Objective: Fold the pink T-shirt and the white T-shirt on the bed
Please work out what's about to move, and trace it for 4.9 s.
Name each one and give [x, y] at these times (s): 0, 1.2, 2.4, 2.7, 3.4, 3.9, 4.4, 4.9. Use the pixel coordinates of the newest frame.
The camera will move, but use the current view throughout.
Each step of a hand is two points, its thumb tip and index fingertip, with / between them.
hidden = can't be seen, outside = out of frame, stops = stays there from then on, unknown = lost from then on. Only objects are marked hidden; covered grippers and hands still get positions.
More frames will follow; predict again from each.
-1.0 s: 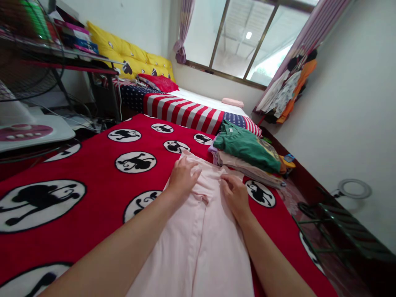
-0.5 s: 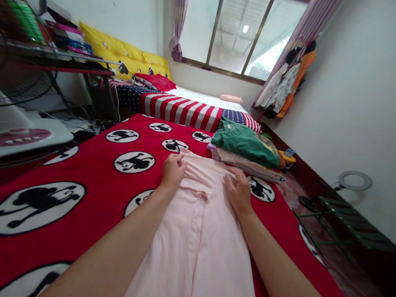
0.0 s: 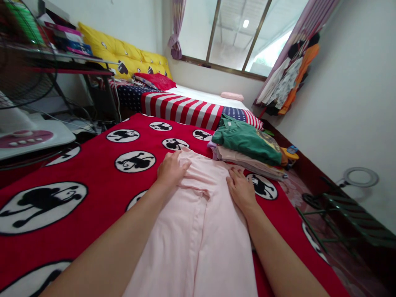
pink printed T-shirt: [198, 224] [194, 262] [212, 202] [209, 184] [204, 258] [201, 239] [201, 239] [206, 249]
left hand: [188, 162]/[181, 151] [187, 200]/[192, 202] [183, 188]/[182, 185] [182, 180]/[177, 171] outside/[156, 273] [178, 189]/[176, 181] [176, 185]/[175, 189] [163, 212]/[146, 218]
right hand: [229, 177]/[227, 170] [215, 196]/[211, 187] [253, 199]/[247, 204] [238, 201]/[241, 186] outside/[236, 269] [244, 197]/[242, 194] [248, 201]/[243, 197] [266, 251]/[256, 251]

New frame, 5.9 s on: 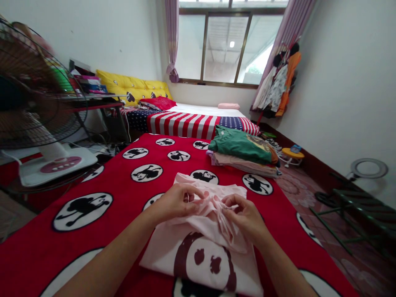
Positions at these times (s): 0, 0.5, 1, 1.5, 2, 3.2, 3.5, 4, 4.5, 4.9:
pink printed T-shirt: [204, 233] [204, 234] [205, 237] [206, 232] [205, 233] [206, 230] [206, 231] [204, 244] [201, 234] [201, 232]
left hand: [200, 205]/[204, 200] [206, 201]/[207, 192] [209, 212]/[211, 210] [204, 198]/[204, 198] [169, 243]/[181, 222] [175, 229]/[181, 203] [170, 230]/[176, 215] [174, 228]/[178, 227] [253, 257]/[248, 226] [254, 258]/[250, 228]
right hand: [222, 208]/[225, 209] [233, 207]/[223, 205] [230, 210]/[220, 207] [239, 196]/[241, 196] [243, 249]/[222, 209] [232, 229]/[230, 204] [236, 232]/[228, 215] [241, 242]/[238, 239] [239, 200]/[235, 199] [241, 195]/[237, 192]

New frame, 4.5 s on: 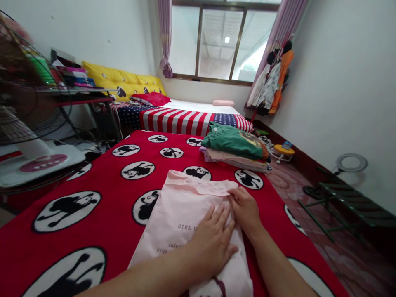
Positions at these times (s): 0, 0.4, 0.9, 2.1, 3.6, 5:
left hand: [242, 249]/[239, 220] [243, 250]/[240, 222] [238, 250]/[237, 224] [168, 200]/[165, 195] [204, 206]/[210, 196] unknown
right hand: [231, 195]/[227, 195] [232, 190]/[229, 188] [220, 191]/[220, 187] [219, 215]/[220, 214] [239, 188]/[239, 190] [227, 192]/[225, 191]

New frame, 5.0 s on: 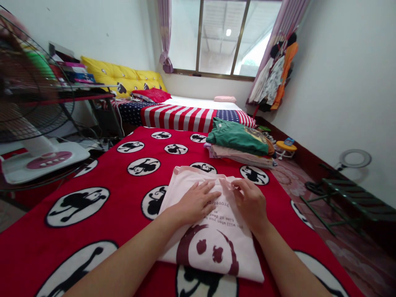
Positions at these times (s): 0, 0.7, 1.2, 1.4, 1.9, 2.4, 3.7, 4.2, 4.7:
pink printed T-shirt: [209, 221] [208, 221] [208, 222] [208, 222] [209, 221] [207, 220] [205, 211] [215, 187] [214, 189]
right hand: [234, 187]/[233, 187] [246, 187]/[240, 176] [236, 185]/[235, 186] [233, 188]/[225, 182] [241, 184]/[240, 181] [240, 184]/[235, 177] [187, 251]/[179, 229] [215, 165]/[210, 174] unknown

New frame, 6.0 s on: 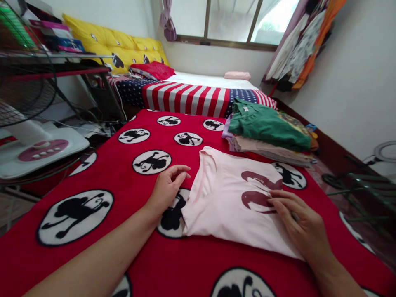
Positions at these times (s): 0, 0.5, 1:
left hand: [187, 172]/[190, 169] [195, 214]/[186, 215] [225, 193]/[225, 189]
right hand: [276, 204]/[269, 202] [252, 239]/[251, 229] [246, 247]/[242, 249]

